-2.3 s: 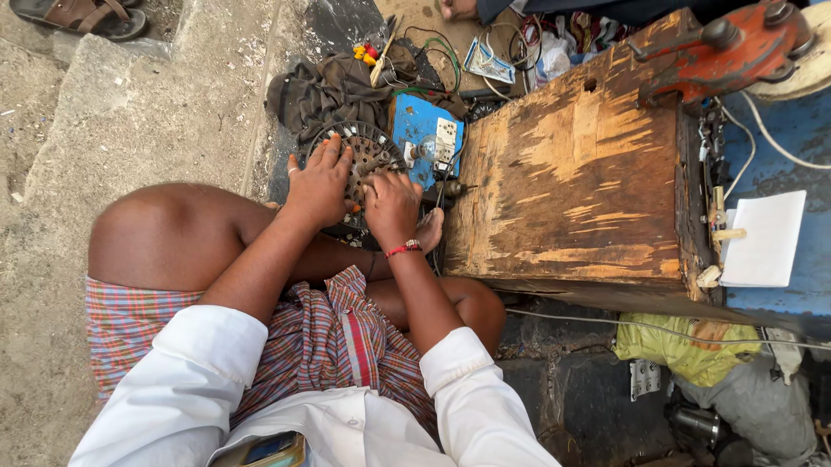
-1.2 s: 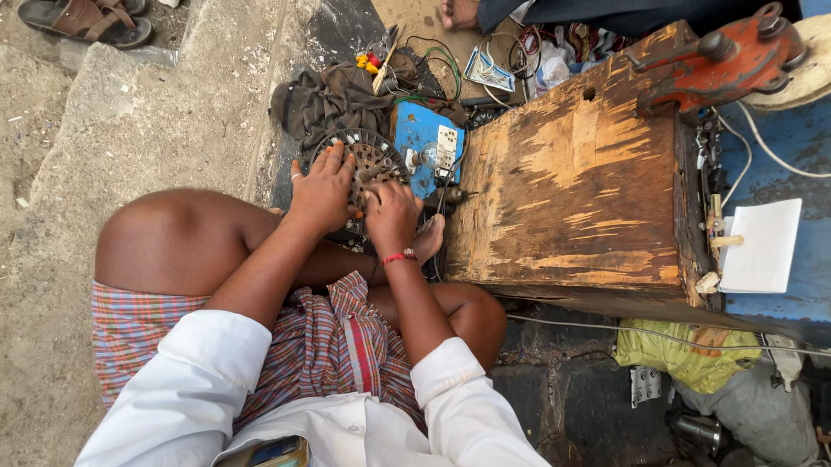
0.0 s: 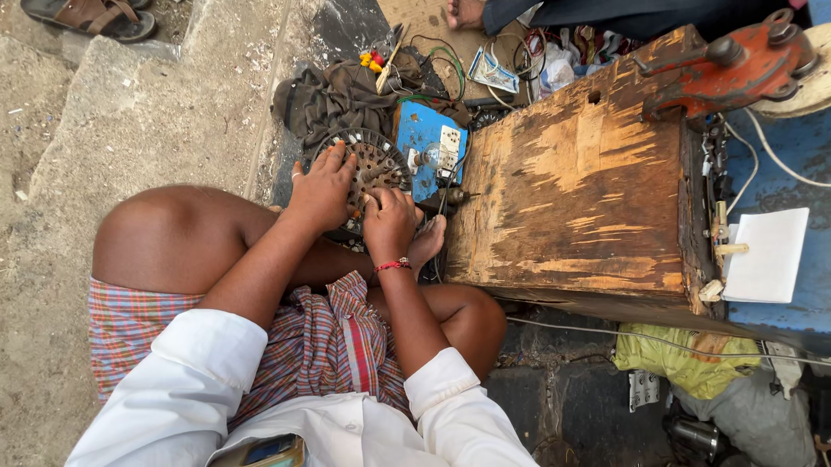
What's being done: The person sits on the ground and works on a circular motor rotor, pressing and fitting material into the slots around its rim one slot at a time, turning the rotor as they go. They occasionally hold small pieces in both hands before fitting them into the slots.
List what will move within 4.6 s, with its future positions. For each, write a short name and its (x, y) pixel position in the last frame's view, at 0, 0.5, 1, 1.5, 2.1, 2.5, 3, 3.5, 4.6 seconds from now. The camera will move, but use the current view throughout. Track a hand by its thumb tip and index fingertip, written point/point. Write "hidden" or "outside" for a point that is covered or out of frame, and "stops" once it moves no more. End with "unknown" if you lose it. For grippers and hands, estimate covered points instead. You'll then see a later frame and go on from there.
slotted metal motor rotor with shaft: (364, 174) (362, 174) (362, 176) (363, 176) (364, 176) (364, 176) (363, 175) (360, 177) (448, 215)
small folded paper piece: hidden hidden hidden hidden hidden hidden hidden (429, 213) (455, 222)
left hand: (353, 213)/(353, 154) (349, 208)/(351, 154) (350, 215)/(349, 156) (351, 207)/(350, 154) (349, 212)/(349, 156) (350, 214)/(350, 156) (351, 215)/(348, 155) (352, 215)/(351, 157) (443, 245)/(439, 213)
right hand: (367, 195)/(369, 194) (366, 198)/(370, 194) (369, 198)/(372, 195) (359, 195)/(362, 192) (362, 191)/(364, 188) (359, 198)/(359, 194) (355, 202)/(356, 199) (429, 213)/(428, 209) (455, 222)/(453, 216)

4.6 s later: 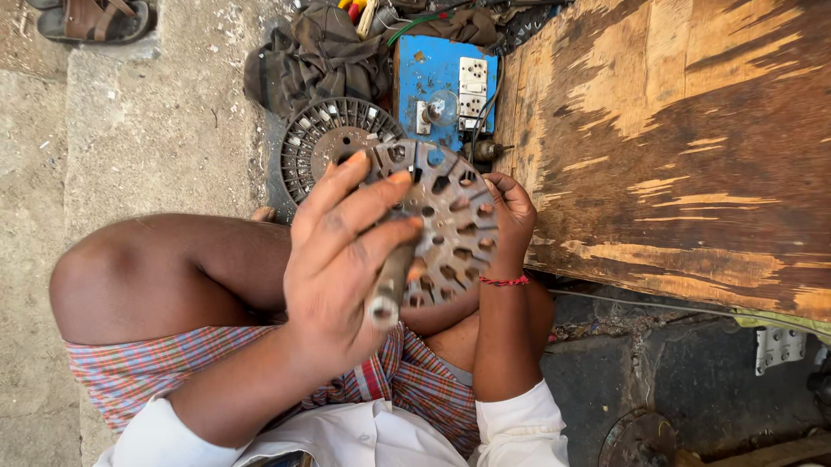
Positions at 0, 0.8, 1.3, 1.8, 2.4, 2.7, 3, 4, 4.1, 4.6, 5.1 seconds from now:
slotted metal motor rotor with shaft: (418, 226) (349, 172) (340, 155) (348, 157) (361, 158) (359, 157) (359, 157) (367, 156) (365, 156) (371, 156) (372, 154)
small folded paper piece: (490, 183) (451, 184) (436, 177) (432, 189) (415, 171) (399, 188) (392, 192) hidden hidden hidden hidden
left hand: (422, 263)/(408, 222) (349, 165)/(342, 154) (336, 159)/(325, 143) (328, 170)/(320, 137) (352, 170)/(345, 153) (386, 200)/(385, 187) (381, 195)/(381, 192) (360, 200)/(338, 134) (361, 203)/(343, 137) (367, 203)/(346, 133) (367, 198)/(347, 130)
right hand: (489, 184)/(486, 175) (453, 184)/(452, 178) (436, 178)/(434, 171) (437, 188)/(432, 185) (417, 168)/(412, 161) (412, 182)/(409, 177) (405, 191)/(400, 180) (377, 179)/(380, 172) (376, 181)/(378, 175) (379, 194)/(378, 186) (378, 188)/(377, 178)

